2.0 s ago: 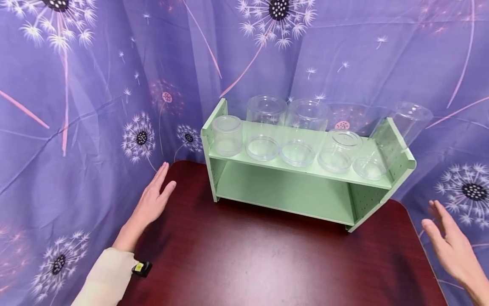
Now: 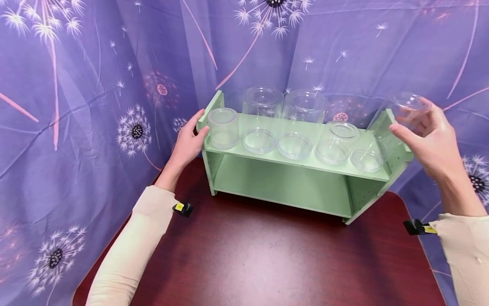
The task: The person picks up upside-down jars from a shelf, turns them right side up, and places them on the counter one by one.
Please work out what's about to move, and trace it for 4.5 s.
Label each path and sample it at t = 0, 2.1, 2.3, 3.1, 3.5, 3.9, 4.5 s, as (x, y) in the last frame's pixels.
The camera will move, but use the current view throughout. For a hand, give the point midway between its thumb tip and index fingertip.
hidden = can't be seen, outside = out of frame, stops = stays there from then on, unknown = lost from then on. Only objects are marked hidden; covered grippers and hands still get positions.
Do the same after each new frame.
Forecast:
tall narrow clear plastic jar: (389, 133) hidden hidden (425, 200) (402, 220) (381, 228) (354, 226)

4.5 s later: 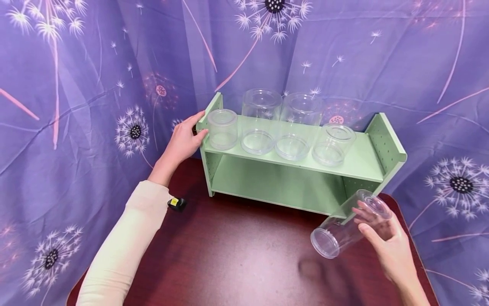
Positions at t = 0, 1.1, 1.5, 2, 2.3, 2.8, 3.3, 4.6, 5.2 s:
tall narrow clear plastic jar: (349, 225) (316, 224) (309, 223) (302, 222) (300, 223) (296, 222) (293, 220) (267, 213) (250, 211)
left hand: (208, 120) (214, 163) (236, 189) (262, 218) (273, 234) (278, 239) (274, 235) (243, 220) (226, 214)
right hand: (368, 211) (333, 211) (326, 210) (320, 208) (318, 209) (318, 209) (318, 208) (397, 177) (414, 153)

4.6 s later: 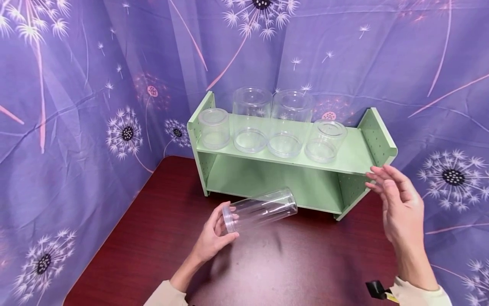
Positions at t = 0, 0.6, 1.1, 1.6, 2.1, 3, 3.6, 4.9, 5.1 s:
tall narrow clear plastic jar: (260, 211) (243, 209) (224, 209) (209, 204) (192, 197) (188, 205) stops
left hand: (237, 219) (219, 213) (204, 209) (192, 199) (180, 186) (182, 192) (185, 194) (179, 135) (187, 119)
right hand: (387, 172) (403, 148) (393, 141) stops

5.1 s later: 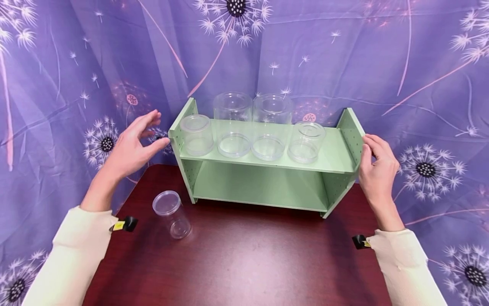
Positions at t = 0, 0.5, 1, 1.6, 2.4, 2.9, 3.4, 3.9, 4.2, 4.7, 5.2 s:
short frosted plastic jar: (196, 135) (196, 135) (196, 135) (197, 136) (196, 135) (190, 135) (186, 144) (193, 162) (199, 176) (210, 198) (228, 213)
left hand: (167, 126) (193, 115) (200, 121) (202, 126) (199, 125) (193, 126) (188, 135) (193, 155) (198, 169) (210, 190) (226, 205)

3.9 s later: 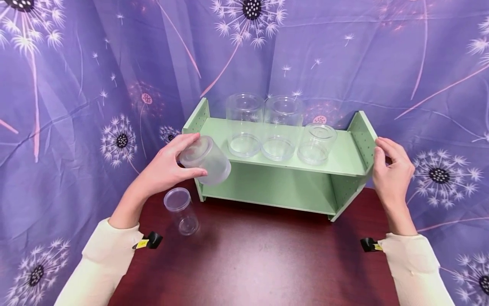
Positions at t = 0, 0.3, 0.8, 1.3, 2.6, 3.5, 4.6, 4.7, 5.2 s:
short frosted plastic jar: (206, 160) (211, 174) (221, 195) (237, 212) (268, 225) (279, 228) (286, 229) (287, 229) (303, 227)
left hand: (206, 153) (211, 167) (221, 188) (236, 204) (263, 217) (271, 219) (280, 221) (280, 221) (259, 209)
right hand: (381, 142) (382, 142) (381, 143) (380, 143) (350, 211) (298, 234) (299, 231) (301, 231) (317, 229)

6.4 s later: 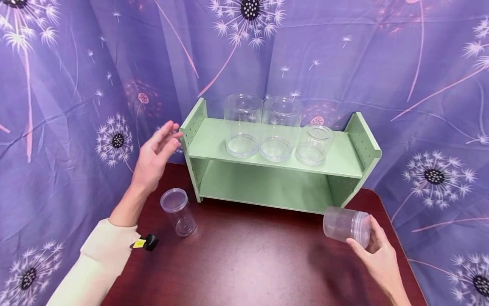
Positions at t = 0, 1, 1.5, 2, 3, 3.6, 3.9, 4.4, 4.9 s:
short frosted plastic jar: (347, 226) (375, 236) (372, 244) (363, 249) (349, 252) stops
left hand: (178, 132) (190, 123) stops
right hand: (363, 228) (390, 237) (384, 242) (372, 248) (356, 248) (355, 248) (357, 242) (375, 205) (400, 155)

